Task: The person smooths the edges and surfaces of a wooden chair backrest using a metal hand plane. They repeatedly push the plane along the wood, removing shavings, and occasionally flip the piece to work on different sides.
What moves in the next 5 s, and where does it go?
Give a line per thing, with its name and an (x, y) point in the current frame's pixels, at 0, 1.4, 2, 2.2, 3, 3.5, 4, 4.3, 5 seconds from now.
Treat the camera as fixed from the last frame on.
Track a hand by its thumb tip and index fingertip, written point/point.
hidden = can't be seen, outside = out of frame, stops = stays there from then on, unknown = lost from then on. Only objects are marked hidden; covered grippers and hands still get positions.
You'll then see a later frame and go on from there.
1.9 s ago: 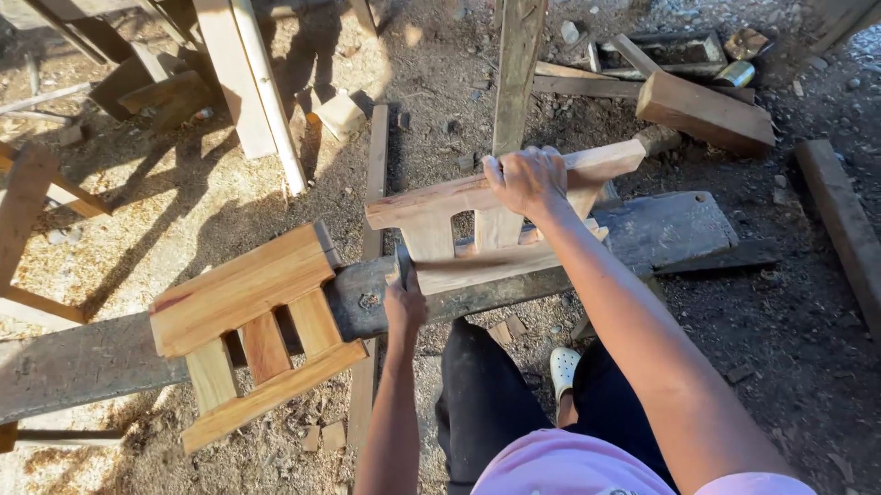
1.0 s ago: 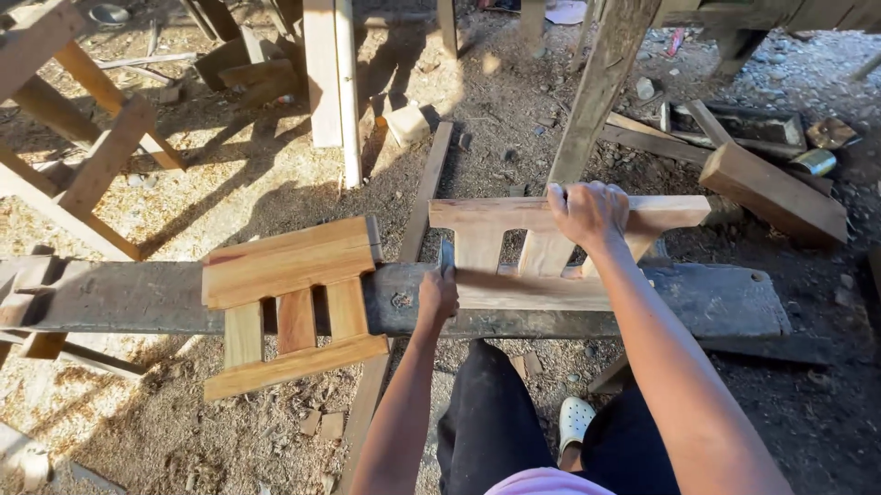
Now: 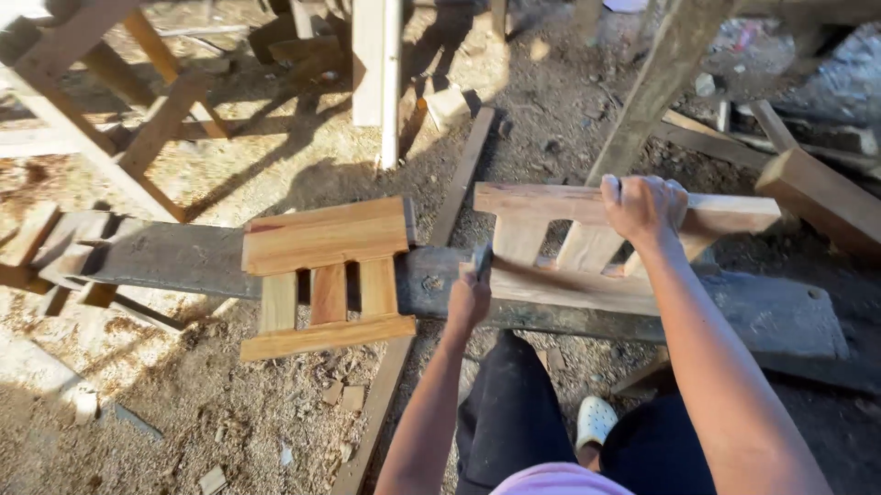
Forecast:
pale unfinished wooden chair backrest: (595, 245) (592, 246) (588, 245) (586, 243) (585, 247) (583, 245) (583, 248) (579, 247) (573, 254)
small dark grey smoothing tool: (483, 263) (468, 247) (471, 260) (463, 247) (476, 255) (473, 254) (470, 270) (455, 256) (456, 260)
left hand: (485, 269)/(481, 278) (473, 254)/(470, 267) (475, 275)/(467, 282) (468, 254)/(456, 263) (480, 259)/(468, 262) (475, 263)/(464, 272) (474, 278)/(466, 290) (462, 267)/(456, 278) (465, 270)/(469, 277)
right hand: (609, 177)/(621, 197) (610, 187)/(616, 206) (608, 190)/(614, 206) (607, 188)/(612, 207) (608, 193)/(615, 210) (609, 190)/(616, 212) (606, 192)/(612, 210) (603, 193)/(611, 211) (548, 248)/(567, 209)

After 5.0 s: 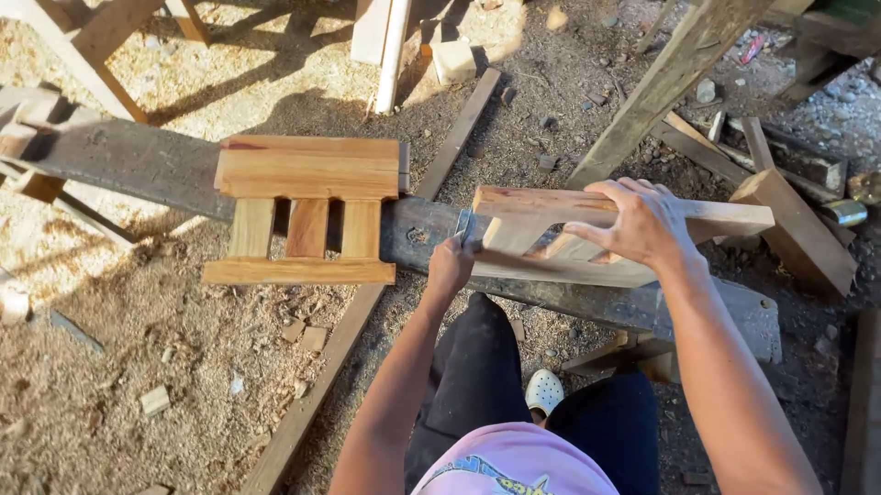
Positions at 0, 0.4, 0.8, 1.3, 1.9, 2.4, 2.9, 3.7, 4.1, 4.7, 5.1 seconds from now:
small dark grey smoothing tool: (463, 227) (477, 221) (480, 224) (474, 239) (471, 250) (470, 239) (472, 249) (457, 238) (449, 232) (470, 254) (469, 254)
left hand: (470, 238)/(471, 247) (486, 233)/(484, 245) (495, 229)/(509, 248) (489, 237)/(499, 247) (481, 264)/(481, 267) (478, 249)/(482, 246) (483, 256)/(483, 253) (465, 243)/(462, 242) (461, 246)/(457, 231) (481, 266)/(473, 243) (480, 265)/(472, 240)
right hand: (566, 229)/(592, 195) (546, 208)/(590, 194) (546, 219)/(578, 184) (540, 222)/(575, 182) (536, 215)/(574, 194) (534, 215)/(573, 194) (536, 213)/(572, 188) (534, 213)/(573, 190) (534, 211)/(573, 189) (533, 210)/(567, 174) (532, 208)/(569, 182)

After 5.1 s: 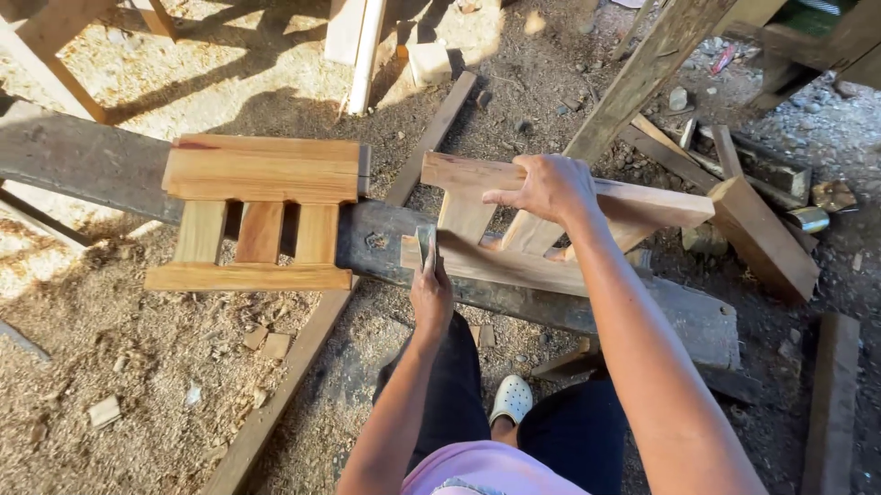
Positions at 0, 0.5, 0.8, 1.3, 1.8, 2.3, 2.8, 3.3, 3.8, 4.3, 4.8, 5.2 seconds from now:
small dark grey smoothing tool: (427, 249) (419, 227) (425, 237) (422, 226) (427, 248) (411, 274) (418, 222) (435, 243) (431, 237) (422, 237) (425, 224) (424, 228)
left hand: (437, 260)/(429, 234) (426, 248)/(432, 243) (433, 243)/(436, 252) (435, 237)/(441, 254) (437, 251)/(441, 260) (419, 285)/(418, 286) (429, 234)/(425, 217) (447, 257)/(439, 232) (446, 252)/(433, 226) (439, 246)/(430, 229) (430, 233)/(420, 243) (432, 242)/(428, 244)

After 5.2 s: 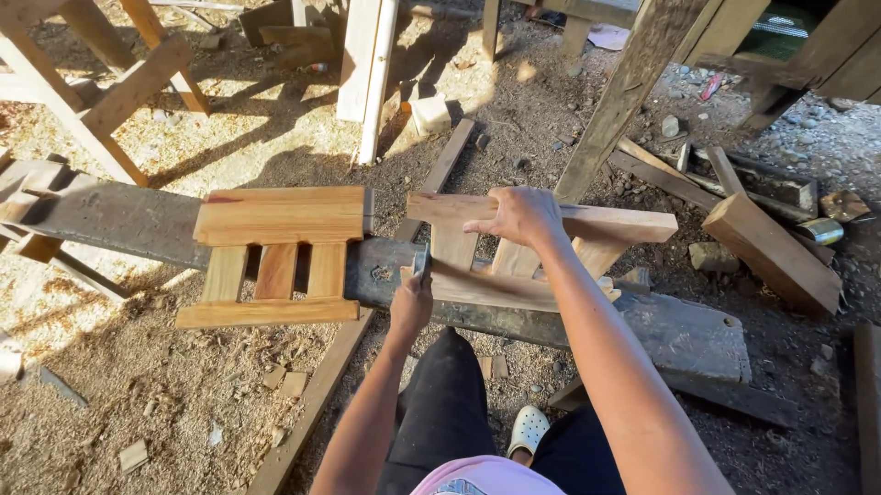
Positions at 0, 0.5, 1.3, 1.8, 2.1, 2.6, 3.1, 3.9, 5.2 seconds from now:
small dark grey smoothing tool: (420, 264) (397, 260) (426, 248) (425, 248) (422, 250) (419, 255) (420, 299) (414, 273) (419, 273)
left hand: (428, 276)/(425, 279) (404, 266)/(404, 284) (424, 258)/(416, 259) (428, 256)/(426, 262) (426, 260)/(425, 265) (422, 270)/(420, 276) (422, 309)/(422, 321) (415, 283)/(413, 281) (425, 282)/(420, 277)

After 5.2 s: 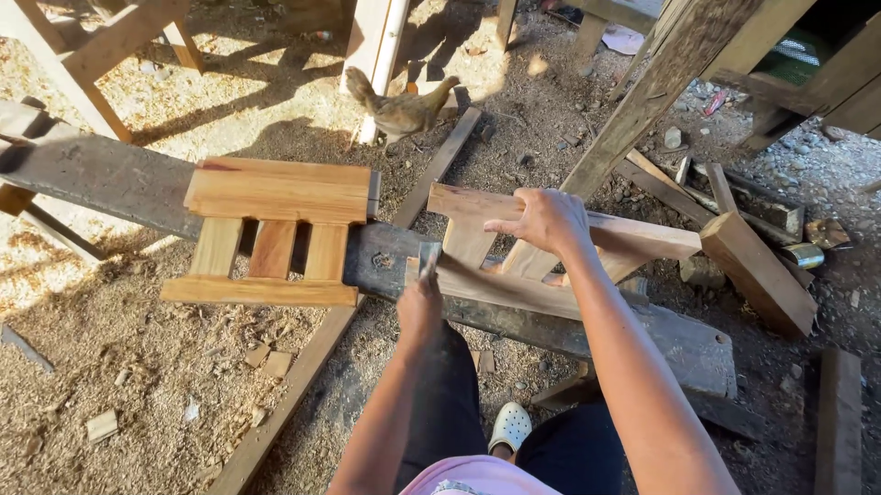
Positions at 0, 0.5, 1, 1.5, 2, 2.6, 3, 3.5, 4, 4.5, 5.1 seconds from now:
small dark grey smoothing tool: (428, 263) (425, 257) (429, 244) (430, 263) (427, 271) (397, 330) (473, 295) (490, 254) (486, 272) (495, 247) (484, 267)
left hand: (434, 273)/(428, 267) (427, 270)/(416, 280) (436, 253)/(436, 261) (438, 270)/(445, 279) (434, 280)/(437, 286) (401, 346)/(395, 350) (474, 310)/(476, 295) (492, 266)/(489, 273) (491, 281)/(488, 290) (499, 261)/(495, 270) (485, 280)/(487, 272)
right hand: (483, 231)/(524, 215) (480, 234)/(519, 217) (483, 231)/(524, 218) (486, 226)/(528, 211) (488, 238)/(526, 215) (573, 264)/(598, 239) (566, 262)/(600, 236) (565, 260)/(599, 240) (567, 259)/(600, 236) (566, 259)/(600, 232) (563, 255)/(599, 239)

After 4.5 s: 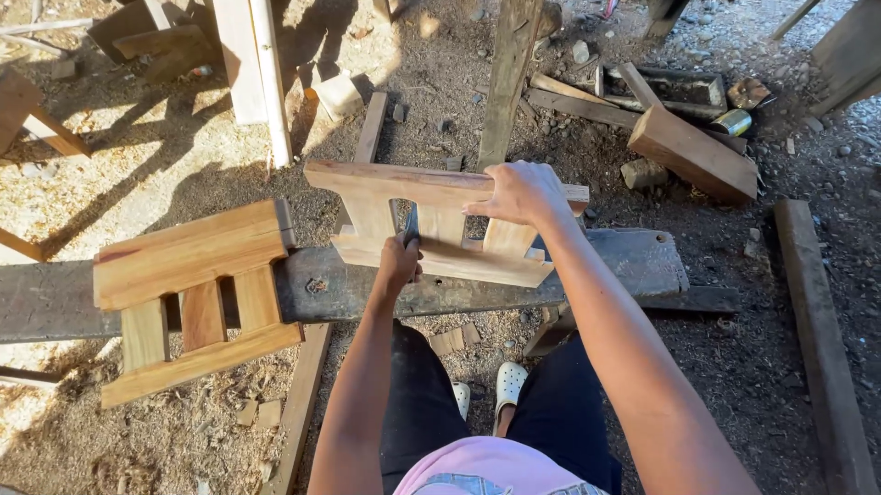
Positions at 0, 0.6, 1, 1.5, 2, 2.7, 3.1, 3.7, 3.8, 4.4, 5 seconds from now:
small dark grey smoothing tool: (410, 226) (406, 249) (404, 234) (407, 224) (405, 240) (402, 237) (404, 227) (405, 236) (408, 222) (415, 235) (414, 219)
left hand: (419, 238)/(419, 248) (411, 262)/(412, 252) (405, 250)/(407, 253) (407, 244)/(402, 239) (402, 259)/(393, 247) (398, 259)/(401, 256) (407, 244)/(407, 245) (403, 248)/(406, 245) (409, 235)/(413, 234) (426, 251)/(417, 225) (423, 241)/(415, 208)
right hand: (463, 217)/(492, 178) (460, 215)/(494, 185) (460, 215)/(490, 182) (463, 215)/(496, 187) (465, 215)/(494, 185) (463, 216)/(493, 187) (466, 216)/(492, 182) (467, 213)/(493, 182) (468, 214)/(493, 178) (471, 197)/(497, 152) (472, 191)/(502, 156)

